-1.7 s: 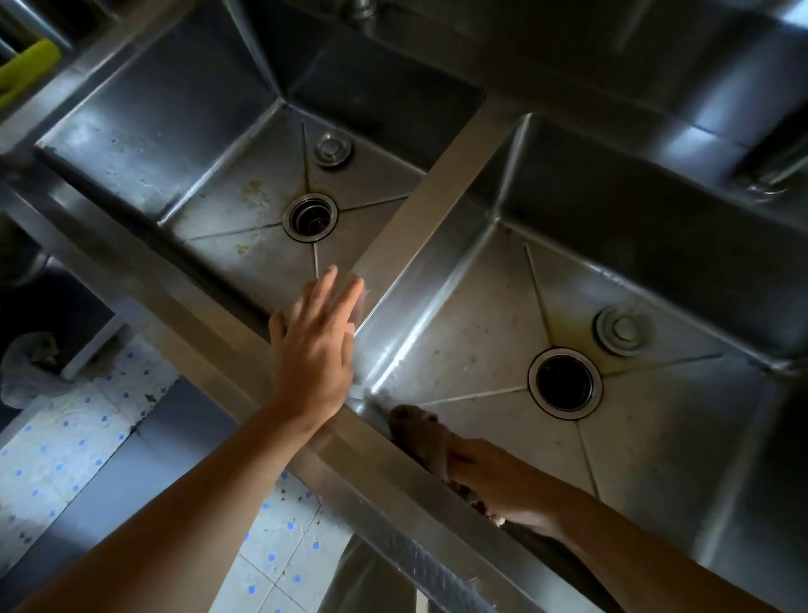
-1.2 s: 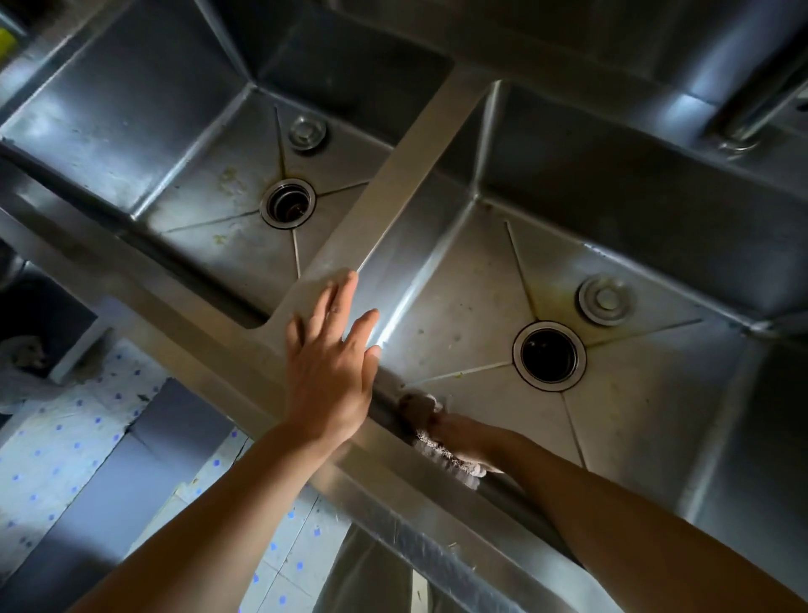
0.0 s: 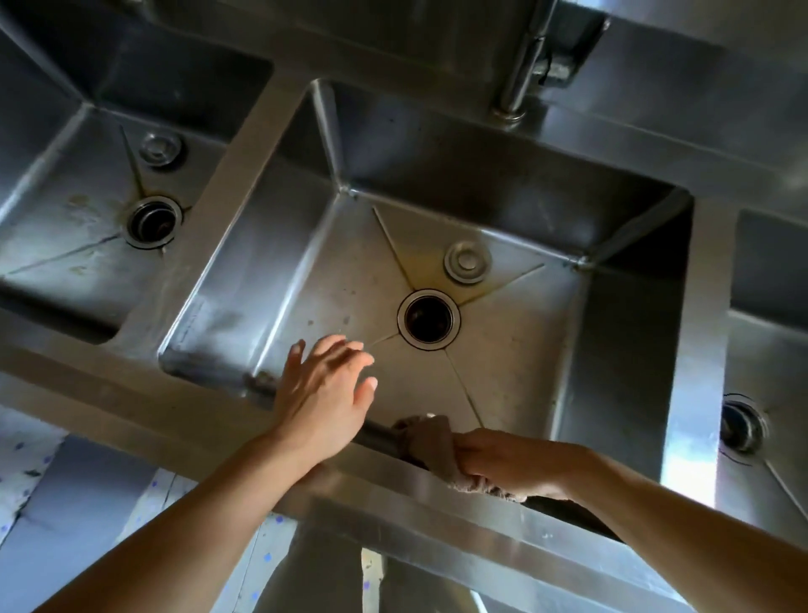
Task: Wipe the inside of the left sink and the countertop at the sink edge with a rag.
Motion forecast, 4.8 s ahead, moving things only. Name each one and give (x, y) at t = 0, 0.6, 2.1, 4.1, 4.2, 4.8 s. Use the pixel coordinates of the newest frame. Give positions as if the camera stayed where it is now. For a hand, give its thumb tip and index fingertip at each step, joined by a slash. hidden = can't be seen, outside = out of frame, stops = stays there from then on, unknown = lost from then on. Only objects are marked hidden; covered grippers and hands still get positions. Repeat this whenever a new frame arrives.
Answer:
gray-brown rag: (438, 450) (484, 466) (537, 467) (590, 493) (603, 494) (571, 461)
left hand: (370, 373)/(370, 357) (386, 382)/(384, 380) (542, 469)/(550, 472) (597, 474)/(613, 499) (610, 476)/(623, 490) (597, 455)/(605, 462)
right hand: (447, 453)/(432, 463) (498, 473)/(495, 485) (655, 422)/(709, 391) (697, 453)/(724, 404) stops

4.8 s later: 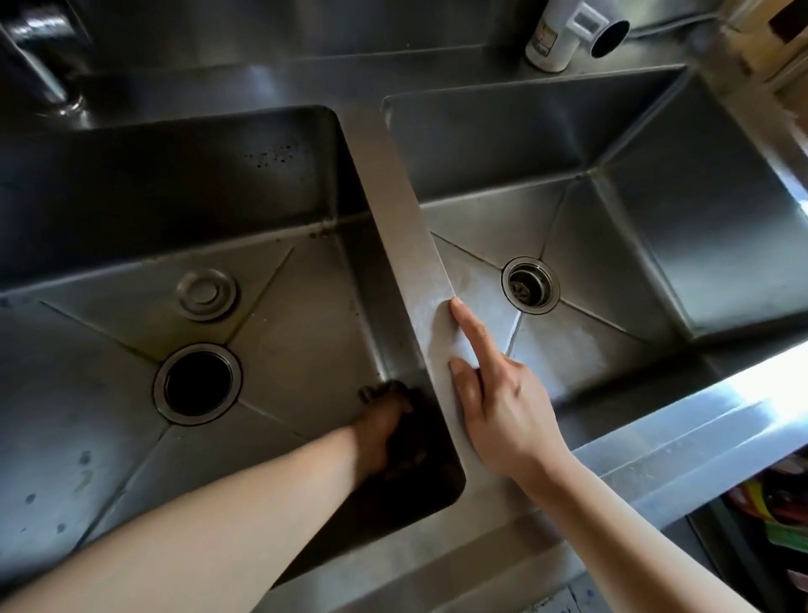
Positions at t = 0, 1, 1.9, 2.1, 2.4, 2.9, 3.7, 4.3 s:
gray-brown rag: (404, 427) (409, 389) (401, 432) (390, 409) (358, 327) (385, 416) (361, 298) (351, 292)
left hand: (421, 404)/(434, 403) (424, 392)/(405, 323) (414, 446)/(408, 399) (399, 414)/(395, 375) (371, 345)/(362, 310) (399, 434)/(400, 414) (365, 304)/(369, 275) (361, 296)/(357, 274)
right hand: (455, 363)/(449, 295) (432, 273)/(434, 224) (434, 277)/(436, 231) (434, 274)/(435, 229) (433, 275)/(434, 230) (430, 279)/(430, 230) (422, 226)/(424, 187) (392, 181)/(400, 171)

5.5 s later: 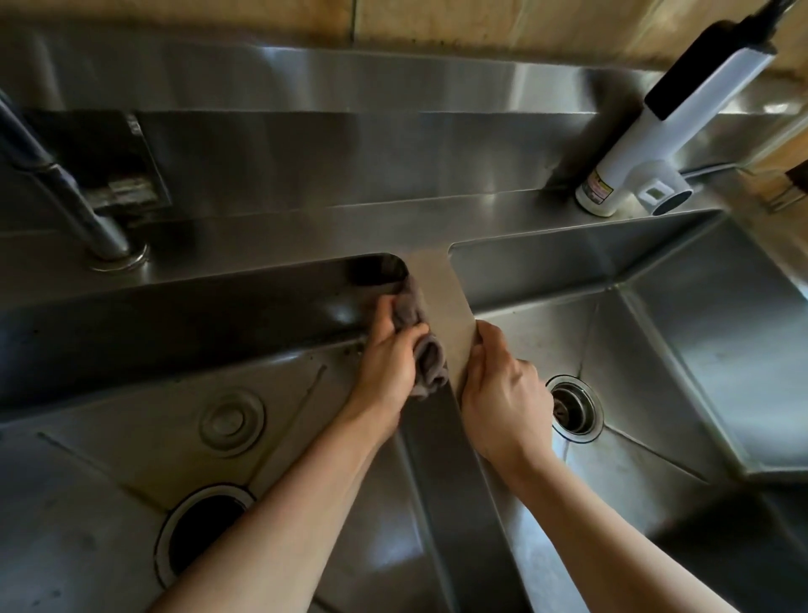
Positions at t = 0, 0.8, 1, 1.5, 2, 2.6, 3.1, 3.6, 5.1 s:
gray-brown rag: (422, 344) (406, 308) (397, 302) (369, 360) (392, 451) (312, 424) (358, 273) (201, 305) (215, 349)
left hand: (426, 327)/(430, 314) (405, 297)/(410, 280) (401, 297)/(385, 269) (386, 357)/(374, 342) (391, 436)/(400, 426) (298, 384)/(317, 394) (52, 376)/(64, 288) (18, 381)/(57, 292) (40, 370)/(54, 285)
right hand: (479, 344)/(470, 327) (476, 322)/(469, 280) (431, 288)/(428, 257) (440, 288)/(435, 261) (443, 291)/(438, 267) (314, 446)/(301, 394) (329, 279)/(364, 256) (195, 321)/(202, 302) (203, 354)/(238, 333)

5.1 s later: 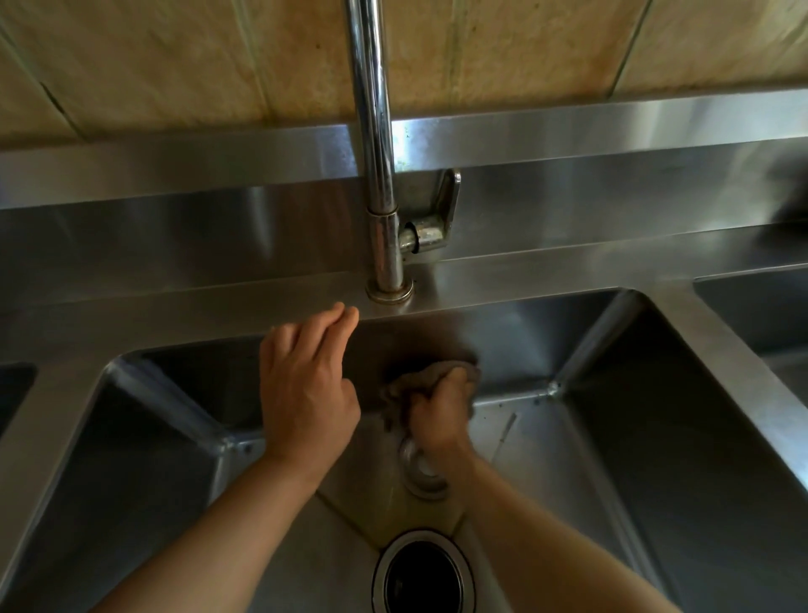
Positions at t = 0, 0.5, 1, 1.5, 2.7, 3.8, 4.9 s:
gray-brown rag: (427, 387) (521, 381) (470, 396) (424, 403) (291, 382) (230, 366) (223, 385)
left hand: (328, 385)/(349, 313) (333, 385)/(353, 312) (331, 384)/(352, 315) (324, 378)/(360, 309) (146, 392)/(159, 320) (97, 384)/(82, 326) (62, 408)/(99, 369)
right hand: (419, 390)/(444, 373) (494, 379)/(539, 374) (477, 390)/(480, 391) (414, 400)/(431, 394) (302, 376)/(284, 374) (239, 345)/(248, 334) (192, 395)/(217, 391)

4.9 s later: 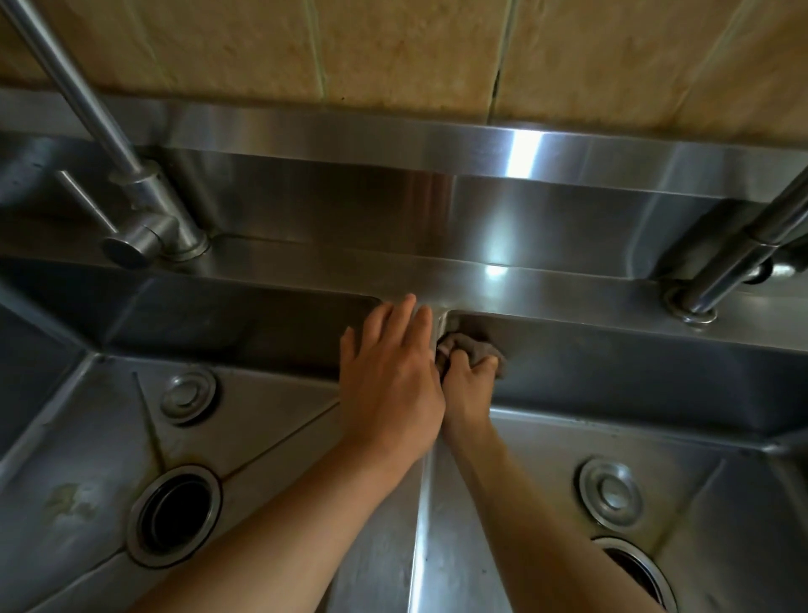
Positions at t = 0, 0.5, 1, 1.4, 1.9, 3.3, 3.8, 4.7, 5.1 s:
gray-brown rag: (466, 353) (488, 410) (478, 420) (452, 466) (455, 434) outside outside outside (784, 553)
left hand: (433, 348)/(423, 318) (430, 349)/(424, 311) (424, 358)/(422, 311) (426, 353)/(426, 307) (417, 459)/(420, 404) outside/(503, 580) outside outside/(551, 580) (568, 570)/(576, 532)
right hand: (449, 356)/(448, 355) (494, 395)/(494, 388) (467, 418)/(482, 395) (421, 489)/(430, 464) (427, 456)/(437, 412) outside outside outside (762, 565)/(782, 526)

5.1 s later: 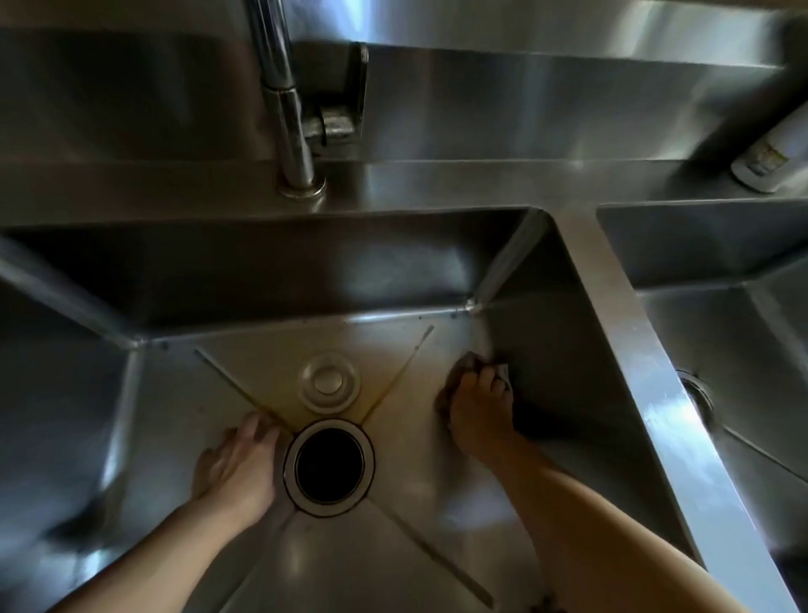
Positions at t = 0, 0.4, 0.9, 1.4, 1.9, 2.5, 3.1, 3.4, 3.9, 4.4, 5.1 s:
gray-brown rag: (470, 386) (456, 320) (457, 324) (455, 324) (361, 330) (213, 346) (303, 438) (387, 339) (319, 399) (371, 330) (449, 331)
round metal drain cover: (328, 382) (328, 382) (326, 385) (333, 461) (237, 415) (131, 438) (220, 409) (270, 368) (265, 345) (252, 355) (252, 355)
left hand: (268, 459)/(290, 423) (325, 398)/(312, 353) (348, 416)/(328, 351) (349, 478)/(334, 408) (267, 444)/(235, 371) (171, 471)/(131, 387) (251, 445)/(222, 365) (287, 399)/(266, 335) (282, 373)/(261, 323) (234, 416)/(237, 377) (248, 449)/(271, 406)
right hand: (452, 400)/(473, 365) (444, 335)/(456, 298) (439, 350)/(452, 304) (435, 348)/(450, 311) (334, 371)/(346, 348) (198, 396)/(169, 358) (326, 432)/(294, 427) (381, 339)/(380, 308) (337, 438)/(302, 402) (367, 351)/(365, 311) (436, 357)/(448, 314)

